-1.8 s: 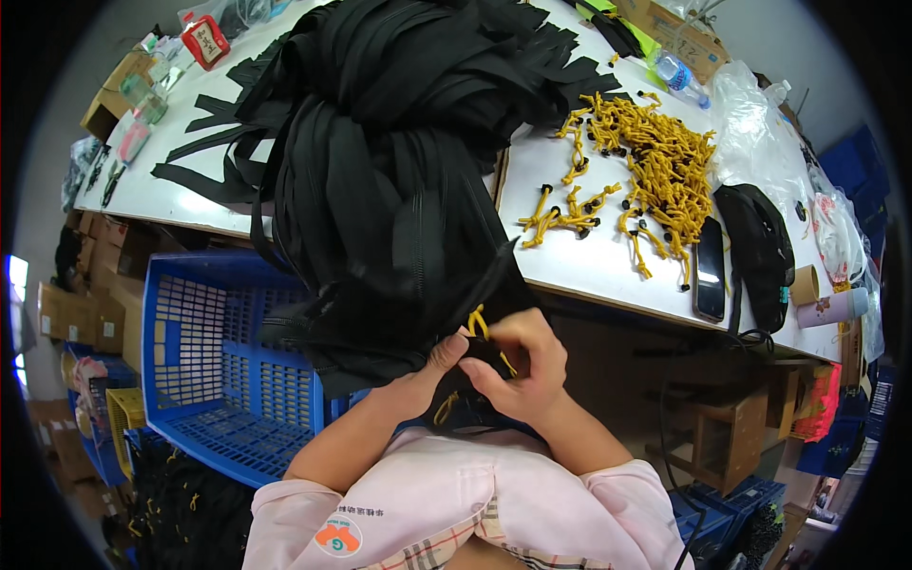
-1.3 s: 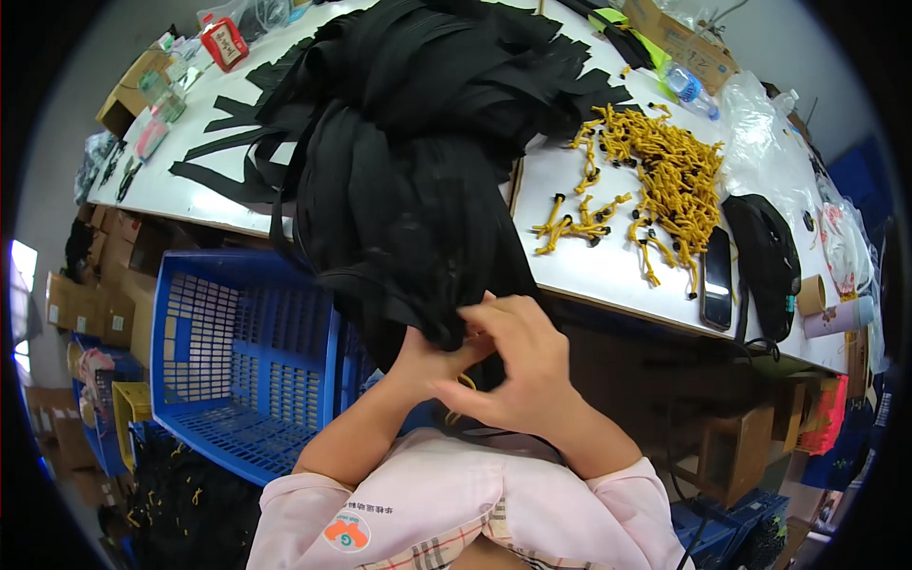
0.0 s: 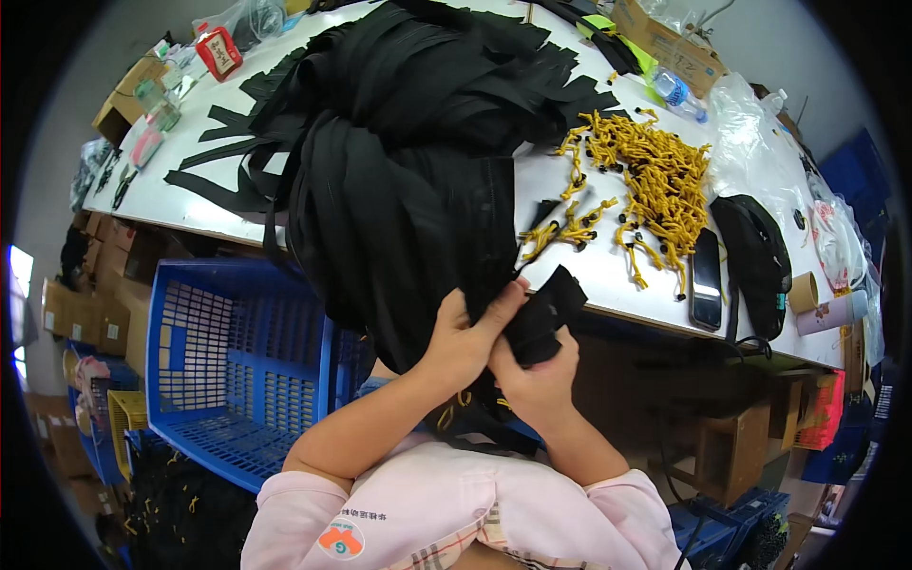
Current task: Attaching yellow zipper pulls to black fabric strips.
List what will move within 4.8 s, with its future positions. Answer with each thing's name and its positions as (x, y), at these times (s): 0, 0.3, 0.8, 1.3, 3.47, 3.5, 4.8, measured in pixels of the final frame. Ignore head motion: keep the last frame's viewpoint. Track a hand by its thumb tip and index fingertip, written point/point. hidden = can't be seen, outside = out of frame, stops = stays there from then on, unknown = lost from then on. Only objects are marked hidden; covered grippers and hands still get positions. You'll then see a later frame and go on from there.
yellow cord zipper pull: (576, 235) (576, 235) (576, 235) (576, 235) (576, 235) (576, 235) (502, 276)
left hand: (524, 294)/(523, 287) (503, 335)/(497, 287) (482, 372)/(488, 340) (437, 282)/(454, 305) (481, 328)/(469, 304) (483, 326)/(472, 303) (495, 326)/(488, 303)
right hand: (491, 339)/(509, 295) (478, 371)/(490, 292) (487, 318)/(496, 278) (504, 365)/(517, 353) (495, 325)/(496, 336) (495, 325)/(496, 337) (514, 321)/(520, 309)

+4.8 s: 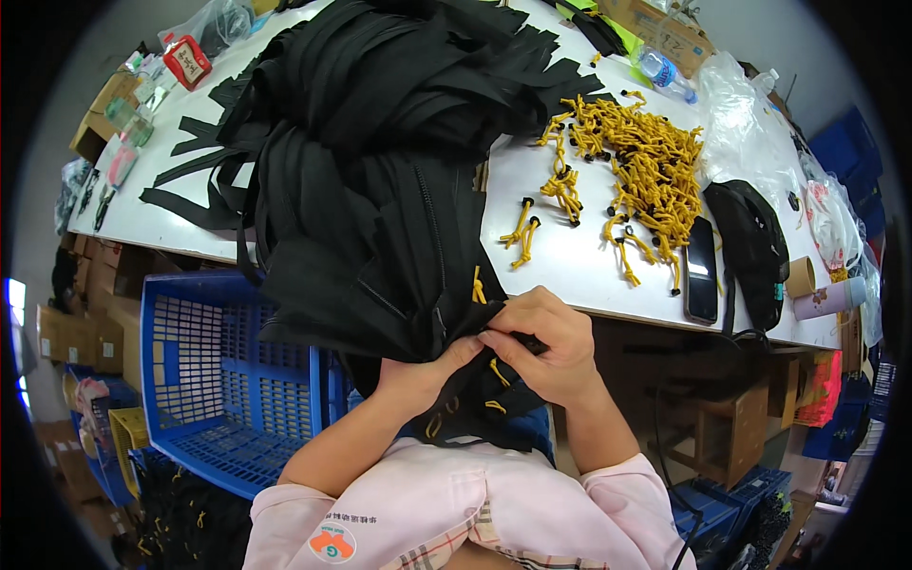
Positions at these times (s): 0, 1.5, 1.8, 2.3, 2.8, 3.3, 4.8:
yellow cord zipper pull: (479, 288) (470, 323) hidden hidden hidden hidden hidden
yellow cord zipper pull: (566, 197) (566, 197) (566, 197) (566, 197) (566, 197) (566, 197) (490, 300)
left hand: (476, 339)/(468, 313) (466, 355)/(468, 329) (456, 344)/(455, 327) (435, 359)/(451, 320) (469, 343)/(468, 309) (464, 349)/(465, 340) (481, 340)/(481, 326)
right hand: (495, 334)/(500, 323) (481, 352)/(481, 355) (465, 359)/(475, 342) (477, 343)/(481, 311) (481, 333)/(478, 344) (479, 330)/(482, 351) (493, 334)/(490, 314)

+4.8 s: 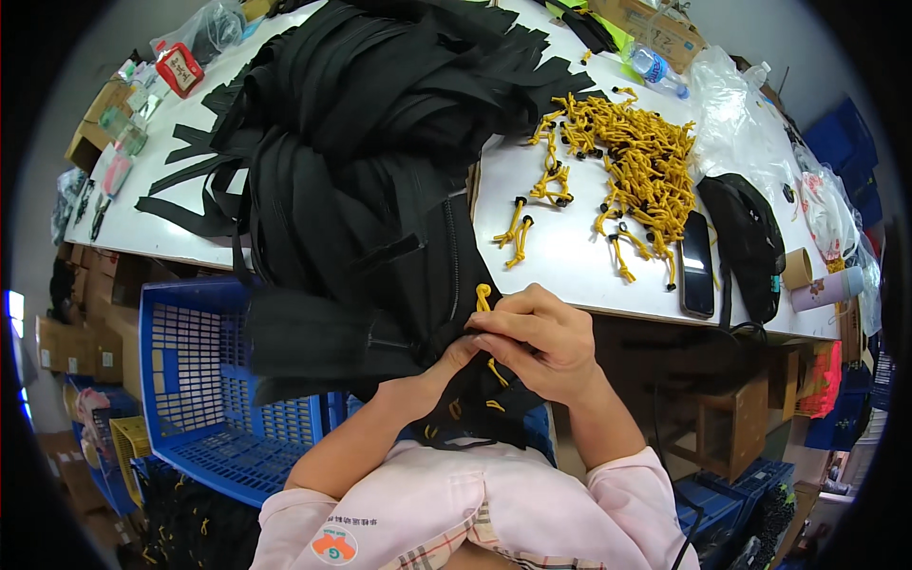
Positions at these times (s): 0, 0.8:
right hand: (489, 333)/(484, 313) (479, 340)/(480, 343)

